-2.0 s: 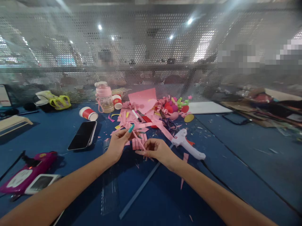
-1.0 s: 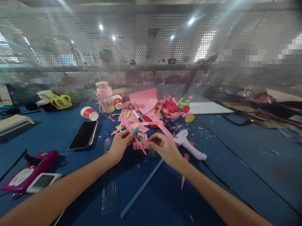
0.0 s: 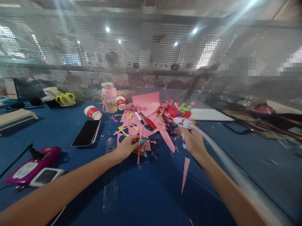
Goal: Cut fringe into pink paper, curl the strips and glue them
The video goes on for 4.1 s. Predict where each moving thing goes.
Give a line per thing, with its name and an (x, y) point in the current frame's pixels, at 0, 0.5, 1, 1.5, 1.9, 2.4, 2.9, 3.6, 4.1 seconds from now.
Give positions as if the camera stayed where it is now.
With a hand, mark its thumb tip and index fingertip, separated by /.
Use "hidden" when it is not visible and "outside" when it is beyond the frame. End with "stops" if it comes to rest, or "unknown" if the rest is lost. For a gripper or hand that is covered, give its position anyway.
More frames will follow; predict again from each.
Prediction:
white hot glue gun: (177, 141) (169, 138) (168, 138) (168, 138) (168, 138) (168, 138) (168, 138) (175, 132) (187, 138)
left hand: (146, 142)/(146, 140) (146, 141)/(146, 141) (146, 141)/(145, 140) (146, 142)/(145, 140) (146, 142)/(145, 140) (146, 142)/(145, 140) (146, 141)/(145, 140) (145, 140)/(143, 139) (145, 140)/(140, 138)

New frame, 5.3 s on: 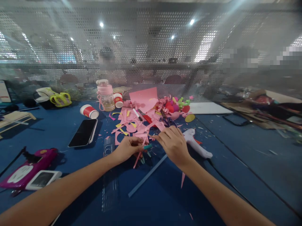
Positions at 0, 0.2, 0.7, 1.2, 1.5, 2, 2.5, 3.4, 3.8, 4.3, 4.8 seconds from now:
thin rolled pink paper stick: (140, 153) (139, 153) (140, 153) (140, 154) (140, 154) (140, 154) (140, 154) (141, 139) (141, 139) (140, 137) (139, 140)
left hand: (148, 148)/(148, 144) (147, 147)/(148, 144) (147, 148)/(148, 144) (148, 149)/(148, 145) (147, 147)/(147, 144) (147, 146)/(147, 144) (148, 147)/(149, 145) (141, 134)/(141, 136) (134, 131)/(127, 120) (136, 132)/(136, 128) (141, 136)/(140, 132)
right hand: (154, 135)/(160, 140) (153, 136)/(160, 141) (152, 137)/(160, 141) (152, 136)/(160, 141) (153, 135)/(161, 140) (152, 136)/(160, 141) (153, 136)/(160, 140) (139, 144)/(142, 149) (140, 144)/(145, 149) (138, 147)/(142, 152) (137, 148)/(140, 152)

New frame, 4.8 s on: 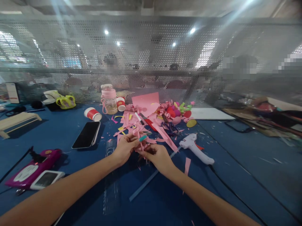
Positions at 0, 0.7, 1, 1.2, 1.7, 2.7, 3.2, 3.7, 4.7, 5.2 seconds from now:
thin rolled pink paper stick: (141, 143) (143, 148) (142, 146) (140, 147) (143, 151) (141, 148) (141, 149) (142, 151) stops
left hand: (143, 140)/(142, 135) (146, 143)/(144, 139) (144, 140)/(143, 139) (144, 140)/(142, 140) (148, 149)/(146, 146) (149, 147)/(138, 135) (148, 147)/(141, 139) (149, 152)/(145, 144) (149, 151)/(142, 137) (150, 155)/(142, 133)
right hand: (139, 151)/(142, 155) (140, 152)/(144, 152) (140, 151)/(144, 151) (155, 138)/(158, 140) (153, 142)/(153, 135) (151, 143)/(147, 140) (152, 147)/(146, 139) (147, 146)/(144, 145) (148, 151)/(148, 152) (145, 148)/(152, 156)

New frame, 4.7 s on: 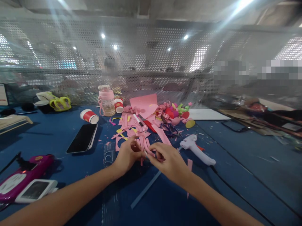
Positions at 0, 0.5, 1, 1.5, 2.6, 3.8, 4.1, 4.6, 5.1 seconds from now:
thin rolled pink paper stick: (142, 154) (143, 156) (143, 159) (143, 163) (151, 153) (153, 154) (151, 157) stops
left hand: (150, 153)/(142, 138) (152, 157)/(142, 134) (151, 156)/(143, 136) (153, 162)/(144, 134) (137, 134)/(135, 139) (141, 146)/(145, 139) (147, 145)/(146, 145) (147, 145)/(148, 151) (146, 144)/(147, 147)
right hand: (149, 153)/(149, 154) (146, 150)/(154, 159) (153, 152)/(153, 157) (145, 151)/(151, 152) (146, 148)/(148, 149) (148, 146)/(149, 149) (147, 148)/(144, 150) (144, 151)/(140, 150) (144, 155)/(140, 153)

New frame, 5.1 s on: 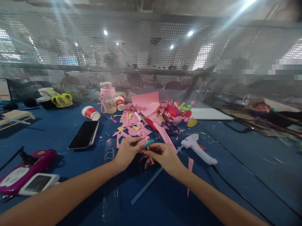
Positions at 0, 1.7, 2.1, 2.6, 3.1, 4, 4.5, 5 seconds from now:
white hot glue gun: (196, 147) (190, 128) (180, 132) (172, 138) (172, 138) (172, 138) (181, 130) (198, 149)
thin rolled pink paper stick: (150, 155) (145, 148) (145, 149) (145, 150) (145, 150) (145, 151) (144, 147) (145, 148)
right hand: (145, 152)/(141, 150) (188, 134)/(192, 129) (170, 137)/(171, 145) (163, 145)/(168, 151) (163, 145)/(170, 153) (164, 144)/(169, 150) (187, 138)/(188, 132) unknown

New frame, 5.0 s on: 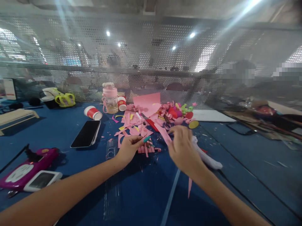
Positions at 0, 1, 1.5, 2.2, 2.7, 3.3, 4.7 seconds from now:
left hand: (149, 139)/(150, 142) (148, 143)/(145, 139) (145, 141)/(137, 131) (145, 138)/(136, 131) (146, 138)/(137, 132) (144, 137)/(130, 128) (146, 137)/(139, 127)

